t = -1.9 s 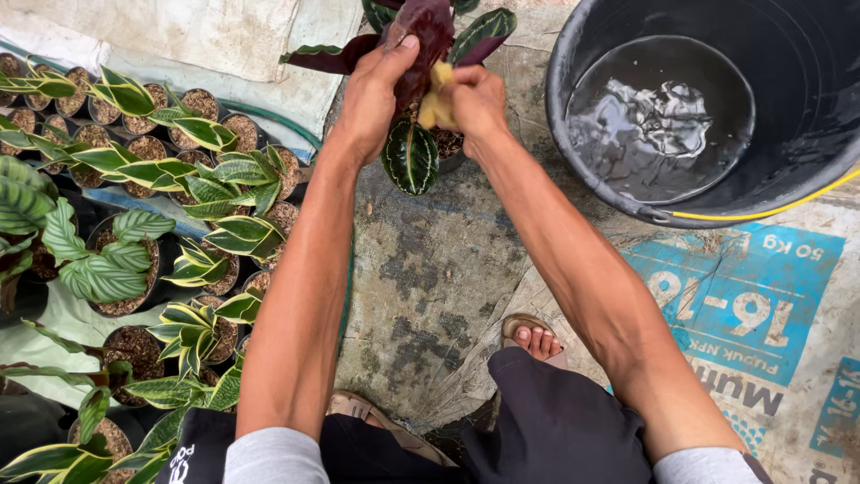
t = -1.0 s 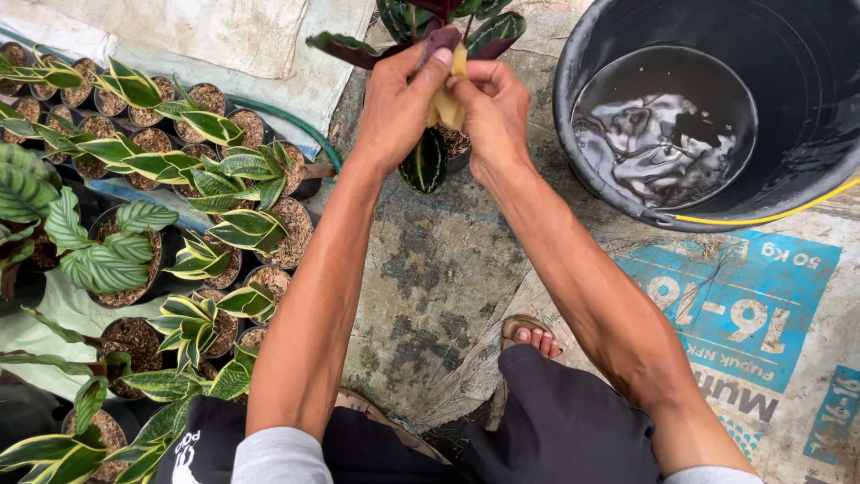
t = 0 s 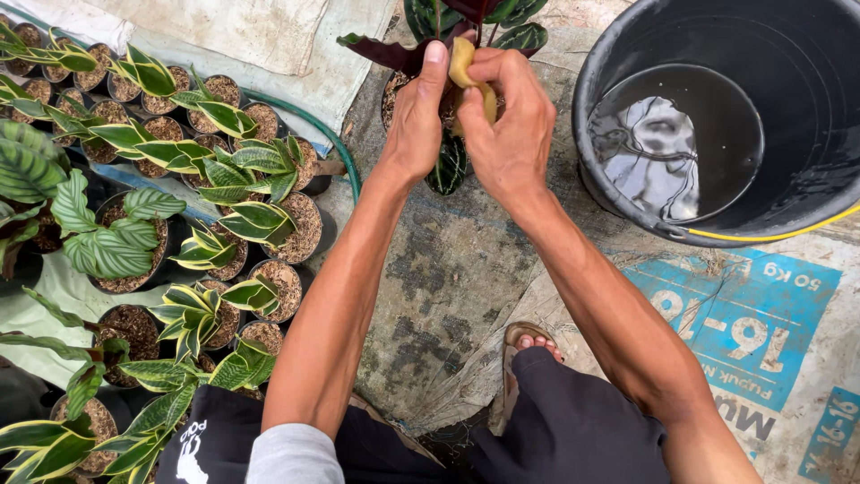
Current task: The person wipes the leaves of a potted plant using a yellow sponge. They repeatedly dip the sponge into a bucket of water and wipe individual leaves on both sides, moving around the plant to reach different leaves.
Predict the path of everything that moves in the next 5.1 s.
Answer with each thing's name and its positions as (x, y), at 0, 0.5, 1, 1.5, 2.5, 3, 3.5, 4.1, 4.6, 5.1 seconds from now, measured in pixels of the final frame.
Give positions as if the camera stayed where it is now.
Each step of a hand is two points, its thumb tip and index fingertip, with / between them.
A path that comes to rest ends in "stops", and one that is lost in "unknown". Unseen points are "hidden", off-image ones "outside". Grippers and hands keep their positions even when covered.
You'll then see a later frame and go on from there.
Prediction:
yellow sponge: (470, 81) (491, 102) (496, 63) (480, 109) (484, 93) (462, 85) (447, 83) (426, 94) (433, 86) (442, 95)
left hand: (430, 53)/(469, 41) (452, 67)/(477, 47) (451, 93)/(460, 57) (423, 79)/(451, 51) (467, 76)/(443, 92) (445, 34)/(425, 47) (436, 33)/(419, 45) (434, 35)/(436, 58) (435, 28)/(439, 57) (440, 44)/(459, 41)
right hand: (473, 91)/(477, 77) (502, 107)/(504, 96) (513, 67)/(511, 52) (492, 110)/(505, 89) (487, 94)/(504, 85) (462, 91)/(472, 87) (453, 97)/(459, 90) (440, 109)/(434, 103) (444, 105)/(437, 81) (450, 108)/(445, 79)

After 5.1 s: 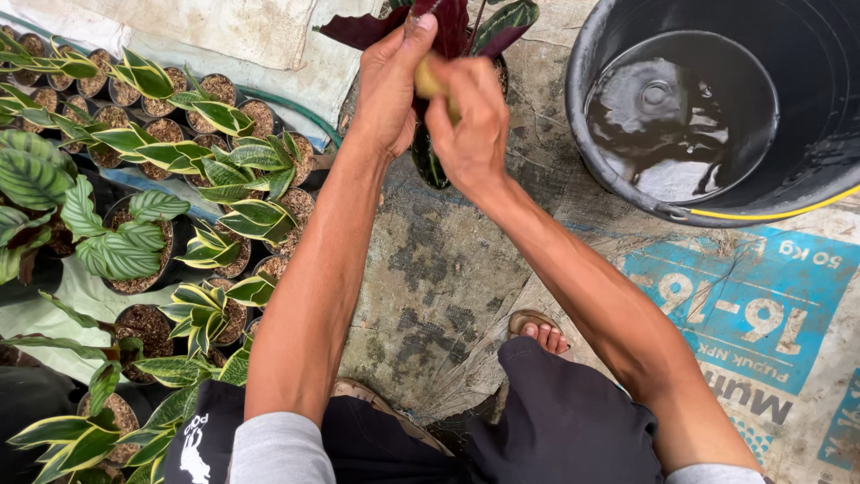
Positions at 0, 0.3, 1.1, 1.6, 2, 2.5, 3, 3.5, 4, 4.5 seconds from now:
yellow sponge: (433, 79) (476, 49) (471, 50) (488, 57) (627, 40) (697, 35) (751, 32) (499, 230) (426, 128) (397, 97)
left hand: (427, 25)/(448, 22) (439, 38)/(452, 12) (461, 53)/(455, 6) (457, 35)/(485, 56) (478, 73)/(473, 37) (415, 161)/(434, 88) (396, 156)/(384, 102) (430, 141)/(437, 116) (412, 103)/(412, 108) (383, 82)/(395, 88)
right hand: (441, 93)/(434, 62) (474, 62)/(494, 14) (472, 55)/(476, 18) (490, 52)/(486, 18) outside (679, 173)/(681, 166) (758, 24)/(763, 22) (501, 220)/(495, 199) (430, 126)/(432, 111) (414, 124)/(402, 89)

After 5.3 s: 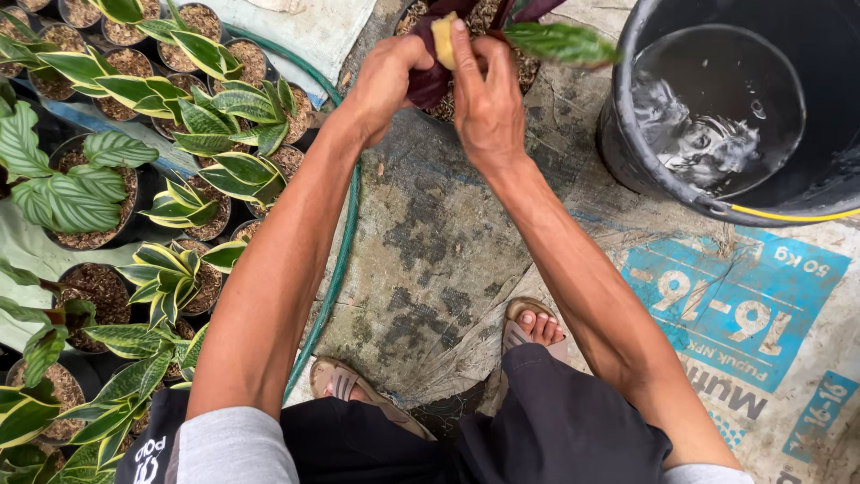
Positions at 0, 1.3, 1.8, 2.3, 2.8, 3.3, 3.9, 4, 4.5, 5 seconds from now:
yellow sponge: (445, 42) (474, 94) (446, 127) (443, 116) (443, 131) (478, 95) (423, 97) (422, 130) (428, 98) (537, 206)
left hand: (424, 57)/(426, 55) (416, 27)/(443, 44) (413, 25)/(430, 38) (412, 32)/(434, 44) (421, 36)/(432, 49) (409, 37)/(432, 44) (421, 42)/(435, 56) (416, 47)/(430, 56) (377, 40)/(463, 51) (358, 103)/(372, 93)
right hand: (463, 66)/(459, 20) (480, 107)/(480, 81) (463, 133)/(457, 109) (461, 128)/(456, 101) (460, 141)/(461, 106) (478, 111)/(488, 78) (431, 117)/(427, 80) (440, 133)/(433, 106) (434, 114)/(434, 71) (555, 184)/(539, 177)

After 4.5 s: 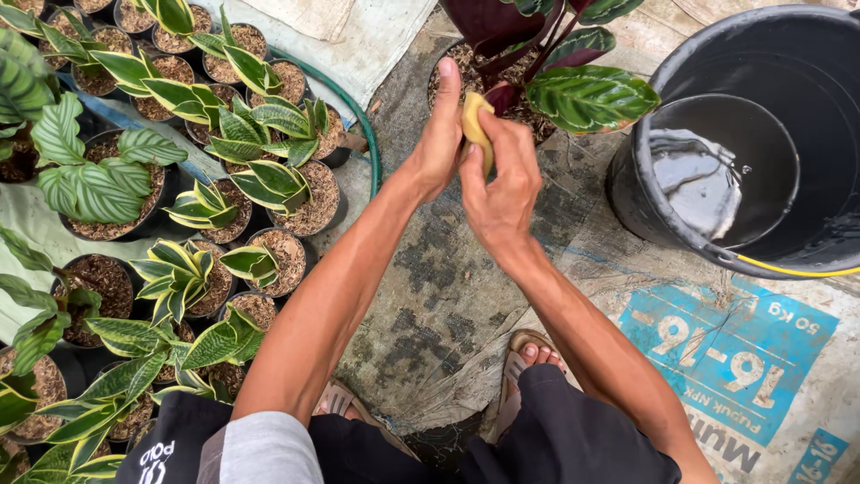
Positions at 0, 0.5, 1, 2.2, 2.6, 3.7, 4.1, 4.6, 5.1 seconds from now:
yellow sponge: (476, 128) (550, 241) (556, 151) (491, 197) (624, 228) (636, 187) (640, 172) (498, 101) (470, 86)
potted calathea with green and purple leaves: (500, 75) (500, 75) (504, 82) (464, 60) (459, 66) stops
left hand: (436, 72)/(502, 94) (398, 126)/(409, 119) (450, 150)/(433, 139) (397, 31)/(391, 27) (442, 154)/(460, 165) (465, 114)/(477, 110) (462, 110)/(472, 107) (454, 115)/(470, 109) (450, 116)/(469, 113)
right hand: (478, 143)/(485, 106) (570, 223)/(554, 215) (592, 99)/(581, 90) (498, 169)/(498, 140) (646, 194)/(615, 173) (792, 122)/(786, 149) (655, 164)/(616, 138) (501, 104)/(483, 74) (476, 96)/(468, 77)

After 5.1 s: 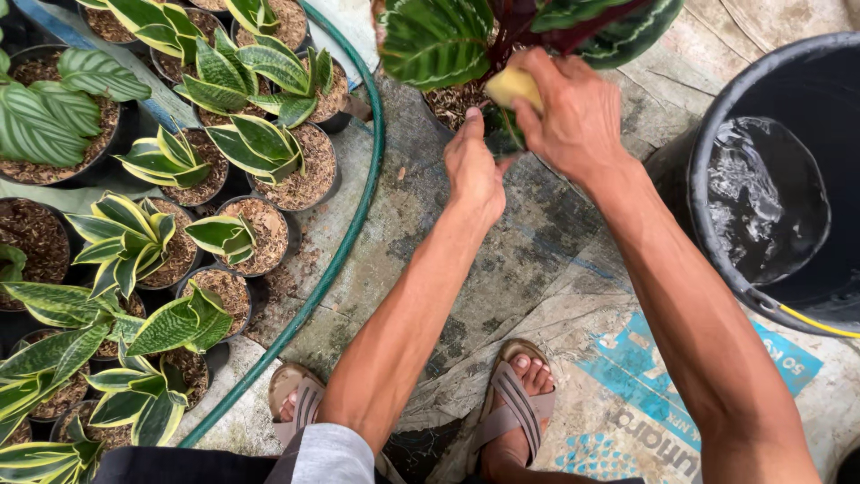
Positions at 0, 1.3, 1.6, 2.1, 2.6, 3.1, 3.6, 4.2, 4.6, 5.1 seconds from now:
yellow sponge: (513, 90) (500, 135) (516, 122) (532, 113) (520, 107) (520, 113) (520, 146) (517, 130) (504, 119) (503, 144)
left hand: (472, 114)/(490, 113) (473, 112)/(499, 110) (475, 119)/(504, 110) (476, 114)/(501, 106) (492, 124)/(502, 112) (478, 127)/(495, 115) (499, 127)/(502, 109) (497, 128)/(498, 102) (471, 118)/(493, 97) (471, 112)/(497, 98)
right hand: (518, 103)/(514, 79) (533, 155)/(507, 139) (540, 129)/(520, 105) (561, 122)/(536, 100) (538, 116)/(522, 95) (549, 122)/(531, 102) (549, 160)/(523, 143) (536, 142)/(524, 118) (508, 128)/(500, 107) (515, 167)/(497, 142)

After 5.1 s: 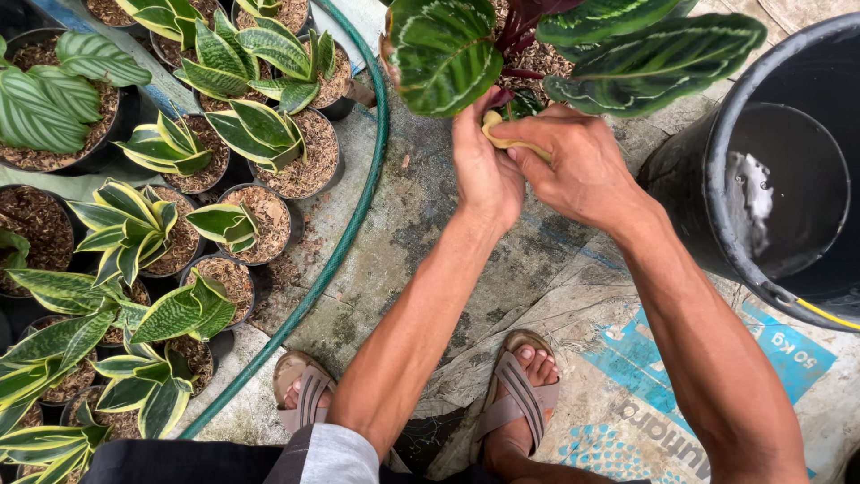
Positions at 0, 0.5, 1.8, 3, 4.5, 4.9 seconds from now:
yellow sponge: (503, 133) (517, 126) (737, 207) (504, 151) (505, 86) (498, 80)
left hand: (470, 100)/(497, 85) (496, 111)/(496, 86) (508, 141)/(518, 109) (517, 77)/(502, 92) (481, 83)/(475, 92) (487, 34)/(485, 55)
right hand: (515, 158)/(497, 132) (541, 133)/(525, 107) (741, 224)/(756, 223) (514, 139)/(521, 127) (518, 88)/(526, 51) (503, 110)/(503, 67)

